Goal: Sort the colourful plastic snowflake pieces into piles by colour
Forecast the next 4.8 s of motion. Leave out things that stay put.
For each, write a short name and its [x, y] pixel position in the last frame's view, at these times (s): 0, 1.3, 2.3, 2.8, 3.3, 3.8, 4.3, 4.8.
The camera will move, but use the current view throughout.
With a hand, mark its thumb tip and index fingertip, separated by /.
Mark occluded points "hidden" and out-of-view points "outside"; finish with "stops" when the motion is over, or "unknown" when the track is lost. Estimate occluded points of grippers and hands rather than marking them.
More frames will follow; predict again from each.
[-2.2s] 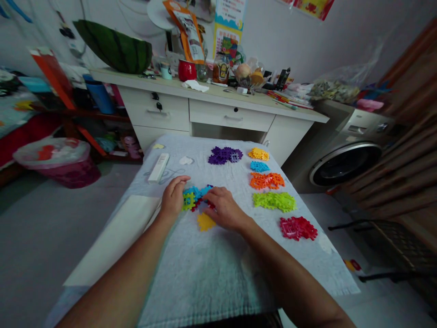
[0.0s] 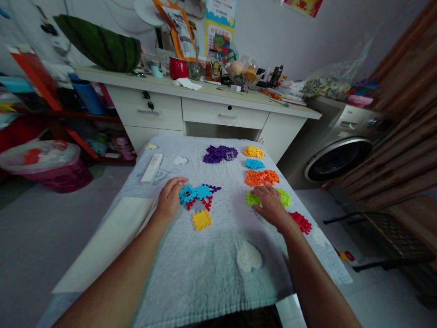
yellow square piece: [202, 220] [228, 187] [223, 204] [226, 203] [235, 192] [255, 153] [255, 149] [257, 147]
left hand: [182, 184]/[187, 181] [184, 185]/[188, 182] [186, 185]/[189, 183] [186, 186]/[189, 183] [188, 188]/[191, 183] [202, 197]/[200, 187] stops
right hand: [255, 205]/[250, 194] [234, 183]/[225, 188] [221, 212]/[219, 198] [227, 210]/[223, 194] [235, 200]/[233, 183] [253, 157]/[256, 152] [256, 150]/[258, 146] [258, 150]/[259, 144]

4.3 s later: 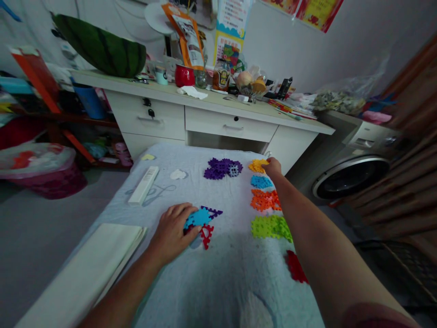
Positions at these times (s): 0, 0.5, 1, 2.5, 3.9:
purple triangle piece: [214, 212] [214, 212] [214, 212] [227, 178] hidden
left hand: [199, 226]/[199, 211] [199, 227]/[199, 212] [197, 227]/[199, 211] [189, 230]/[199, 210] [173, 217]/[181, 207]
right hand: [263, 166]/[265, 161] [265, 166]/[266, 159] [265, 165]/[265, 159] [227, 185]/[225, 184] [205, 224]/[202, 213]

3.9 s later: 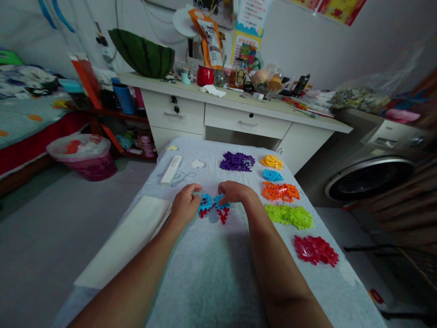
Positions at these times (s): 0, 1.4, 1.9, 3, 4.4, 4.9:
solid blue piece: [219, 200] [270, 169] hidden hidden hidden hidden
blue lattice piece: [206, 201] [206, 201] [206, 201] [213, 201] [277, 164] hidden
left hand: [196, 197]/[202, 189] [203, 201]/[209, 195] [204, 201]/[209, 195] [199, 197]/[206, 190] [221, 229]/[220, 196] [217, 215]/[219, 197]
right hand: [222, 205]/[219, 197] [276, 166]/[274, 165] [281, 171]/[279, 169] [208, 212]/[212, 194] [282, 168]/[281, 165] [285, 172]/[283, 169]

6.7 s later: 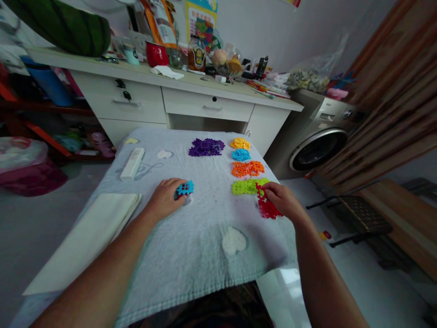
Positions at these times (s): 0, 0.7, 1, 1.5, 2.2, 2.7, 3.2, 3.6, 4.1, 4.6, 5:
blue lattice piece: [186, 188] [188, 194] [184, 194] [176, 194] [171, 190] [222, 153] [236, 151] hidden hidden hidden hidden
red triangle piece: [262, 192] [264, 208] hidden hidden hidden hidden hidden hidden hidden hidden hidden
red triangle piece: hidden hidden hidden [183, 201] [179, 195] [184, 189] [185, 187] [185, 188] [186, 192] [223, 195] [257, 208]
right hand: [266, 191]/[262, 195] [268, 206]/[264, 207] [253, 199]/[251, 195] [191, 199]/[192, 185] [195, 196]/[196, 186] [229, 160]/[230, 156] [242, 153]/[245, 152] [220, 163]/[219, 160] [192, 199]/[193, 192] [229, 193]/[225, 197] [261, 202]/[258, 204]

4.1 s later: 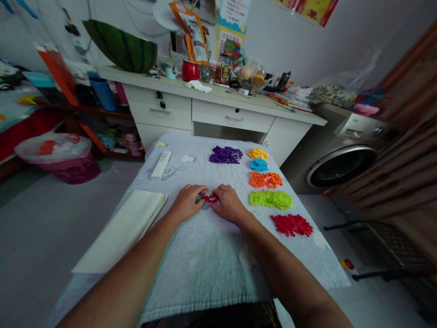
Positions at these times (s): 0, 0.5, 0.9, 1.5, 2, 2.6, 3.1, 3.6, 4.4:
red triangle piece: [210, 198] [243, 203] [276, 221] hidden hidden hidden hidden hidden hidden
pile of red pieces: [292, 225] [292, 225] [292, 225] [292, 225] [292, 225] [290, 226] [287, 228] [278, 232] [227, 191]
left hand: [202, 200]/[208, 191] [204, 200]/[208, 192] [205, 200]/[207, 193] [205, 200]/[207, 193] [205, 201]/[207, 194] [217, 208]/[219, 200] [274, 247]/[274, 219] [268, 241]/[271, 221] [215, 194]/[213, 173]
right hand: [211, 204]/[212, 198] [248, 203]/[244, 206] [280, 217]/[277, 218] [265, 220]/[261, 218] [247, 223]/[244, 223] [300, 217]/[301, 213] [287, 219]/[292, 212] [272, 215]/[267, 218] [230, 178]/[226, 177]

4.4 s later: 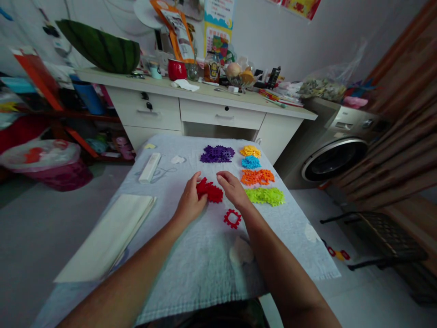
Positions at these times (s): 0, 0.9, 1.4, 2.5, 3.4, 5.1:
pile of lime green pieces: [264, 196] [264, 196] [255, 197] [213, 187] [201, 185] [201, 185]
left hand: [205, 194]/[201, 173] [208, 198]/[200, 181] [233, 211]/[235, 194] [204, 186]/[204, 174] [215, 205]/[215, 196] [197, 193]/[198, 178]
right hand: [218, 177]/[215, 176] [236, 190]/[234, 180] [263, 189]/[271, 188] [227, 170]/[224, 172] [228, 182]/[226, 181] [259, 168]/[271, 166]

